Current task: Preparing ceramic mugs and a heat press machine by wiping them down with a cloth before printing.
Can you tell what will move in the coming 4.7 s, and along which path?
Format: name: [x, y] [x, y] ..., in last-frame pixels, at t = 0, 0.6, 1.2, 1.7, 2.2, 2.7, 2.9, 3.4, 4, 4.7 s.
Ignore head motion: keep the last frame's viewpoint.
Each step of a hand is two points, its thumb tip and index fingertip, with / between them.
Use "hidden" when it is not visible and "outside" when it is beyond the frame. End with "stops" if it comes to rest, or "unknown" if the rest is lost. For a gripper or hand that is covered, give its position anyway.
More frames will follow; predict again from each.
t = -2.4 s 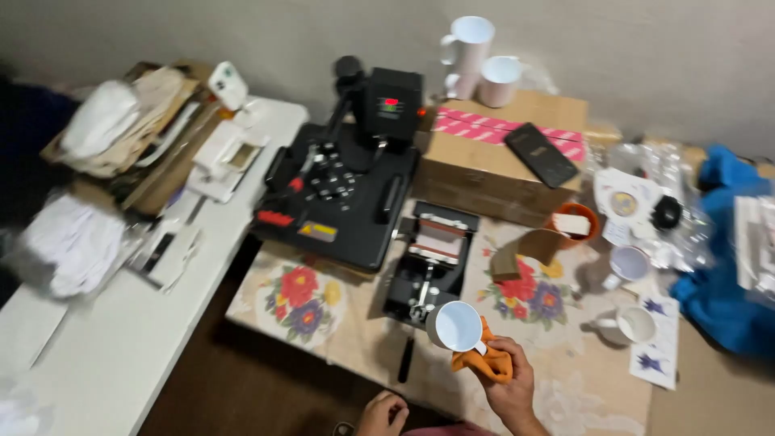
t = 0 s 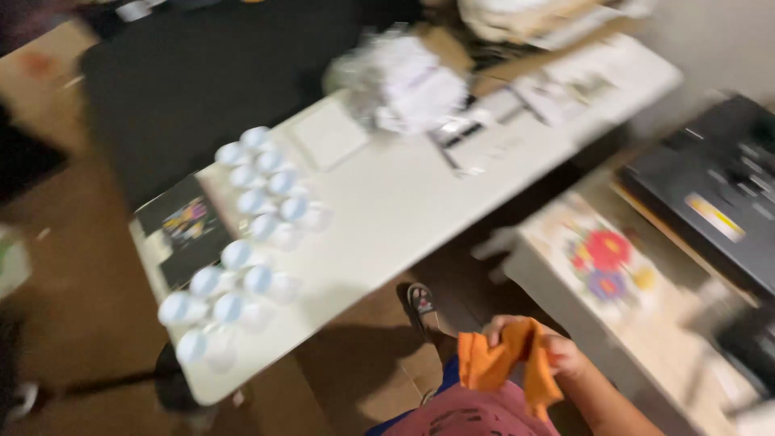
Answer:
orange cloth: [509, 357] hidden hidden outside outside outside stops

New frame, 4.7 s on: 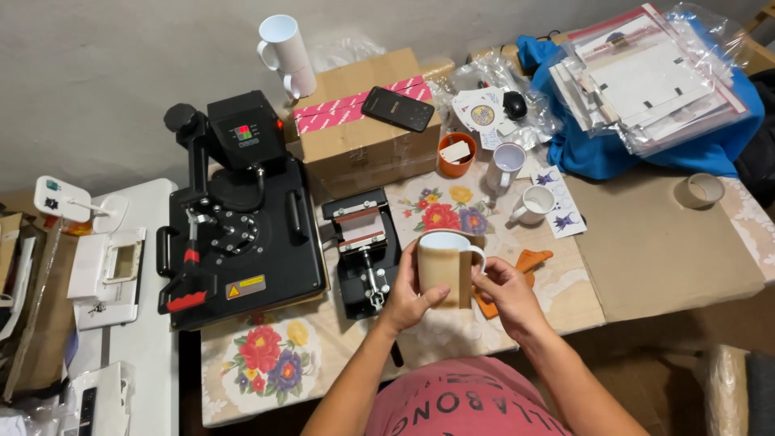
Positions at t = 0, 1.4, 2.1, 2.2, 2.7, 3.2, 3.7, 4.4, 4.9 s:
white ceramic mug: [444, 264] [368, 307] [445, 228] [445, 223] [462, 265] [470, 287] [446, 248] [402, 215] [403, 218]
brown curved mug sleeve: [443, 276] [372, 324] [448, 239] [447, 234] [466, 278] [471, 300] [448, 258] [403, 224] [404, 227]
black mug press lever: [396, 352] [396, 352] [396, 352] [396, 352] [396, 352] [396, 352] [396, 352] [393, 338] [389, 333]
left hand: [451, 290]/[424, 240] [396, 333]/[409, 327] [427, 308]/[401, 284] [407, 305]/[383, 290] [300, 171]/[259, 154] [291, 159]/[256, 139] [314, 206]/[290, 198] [404, 333]/[387, 326] [402, 329]/[381, 318]
right hand: [468, 270]/[472, 268] [405, 330]/[411, 326] [468, 241]/[471, 233] [464, 237]/[469, 228] [481, 281]/[487, 274] [483, 303]/[493, 299] [458, 261]/[466, 252] [420, 222]/[414, 213] [418, 223]/[417, 213]

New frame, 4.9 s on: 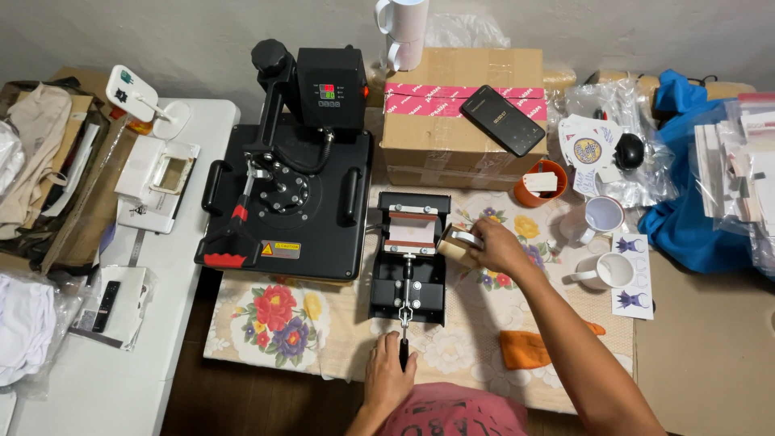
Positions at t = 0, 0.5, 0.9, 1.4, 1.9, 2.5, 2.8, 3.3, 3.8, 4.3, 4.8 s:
white ceramic mug: [459, 243] [448, 301] [443, 301] [447, 307] [460, 316] [464, 308] [466, 307] [467, 318] [487, 279] [472, 238] [457, 235]
brown curved mug sleeve: [457, 252] [446, 310] [442, 309] [452, 322] [463, 333] [468, 326] [468, 324] [468, 336] [488, 295] [469, 249] [457, 245]
black mug press lever: [403, 354] [405, 379] [405, 379] [405, 379] [405, 379] [405, 379] [405, 379] [405, 379] [405, 379] [400, 354] [398, 353]
left hand: [417, 354]/[399, 334] [454, 315]/[443, 279] [449, 313]/[444, 287] [465, 332]/[452, 284] [474, 349]/[478, 295] [481, 340]/[474, 286] [484, 337]/[473, 285] [490, 350]/[473, 297] [456, 329]/[436, 282] [406, 363]/[393, 356] [414, 358]/[402, 357]
right hand: [473, 253]/[475, 242] [465, 304]/[483, 290] [453, 319]/[472, 292] [464, 333]/[489, 313] [476, 346]/[500, 331] [485, 327]/[503, 323] [487, 327]/[500, 318] [482, 339]/[502, 324] [498, 302]/[519, 300] [465, 249]/[492, 252] [454, 244]/[469, 240]

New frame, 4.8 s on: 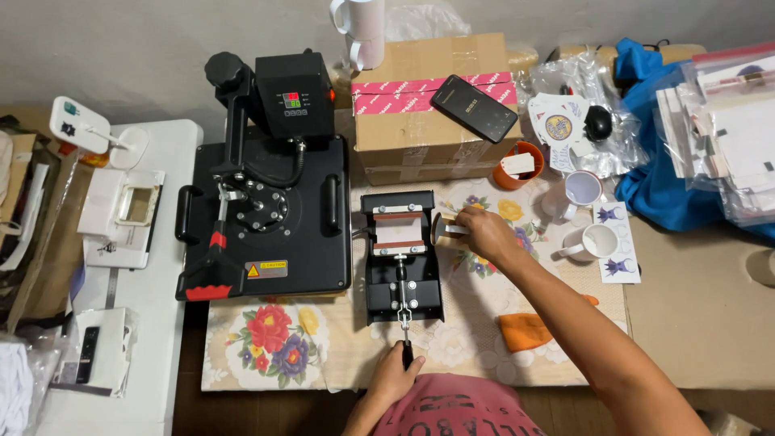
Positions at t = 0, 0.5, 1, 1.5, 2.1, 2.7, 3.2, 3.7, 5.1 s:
orange cloth: [528, 331] [528, 331] [528, 331] [528, 331] [528, 331] [528, 331] [528, 331] [528, 331] [427, 261]
white ceramic mug: [451, 230] [439, 231] [433, 231] [426, 230] [411, 230] [389, 233] [388, 229] [398, 224] [398, 224]
brown curved mug sleeve: [452, 240] [440, 241] [434, 240] [428, 240] [411, 237] [389, 241] [387, 237] [402, 231] [402, 231]
black mug press lever: [407, 356] [409, 357] [410, 357] [409, 359] [408, 359] [407, 358] [407, 367] [413, 300] [396, 269]
left hand: [423, 358]/[411, 358] [426, 358]/[410, 358] [428, 361]/[410, 355] [427, 362]/[408, 352] [427, 363]/[404, 348] [420, 358]/[404, 349] [417, 377]/[402, 357] [419, 323]/[404, 299] [406, 271]/[393, 233]
right hand: [446, 238]/[461, 232] [448, 234]/[453, 234] [449, 235]/[447, 234] [425, 238]/[436, 229] [417, 236]/[416, 226] [391, 240]/[398, 228] [387, 238]/[389, 222] [505, 276]/[504, 257] [422, 309]/[416, 267]

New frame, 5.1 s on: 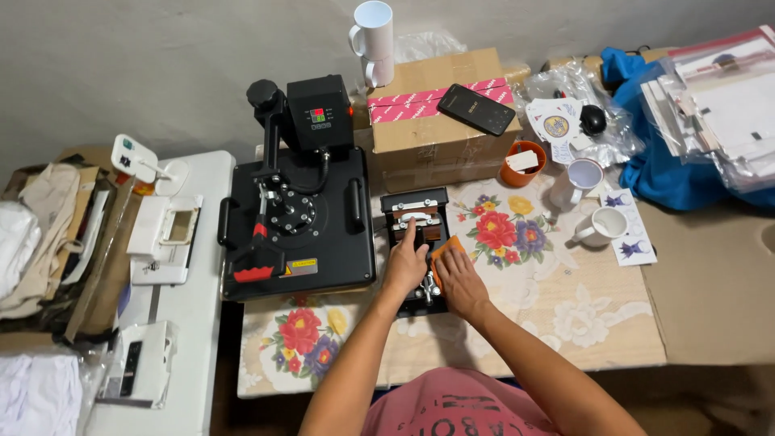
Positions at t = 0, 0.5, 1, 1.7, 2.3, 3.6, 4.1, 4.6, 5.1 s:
orange cloth: [446, 254] [449, 278] [444, 269] [431, 297] stops
left hand: [427, 251]/[412, 220] [428, 244]/[421, 224] [431, 237]/[427, 238] [426, 227]/[428, 241] stops
right hand: [444, 299]/[436, 258] [442, 295]/[446, 271] [451, 290]/[440, 266] [435, 286]/[431, 271] [440, 299]/[435, 281] stops

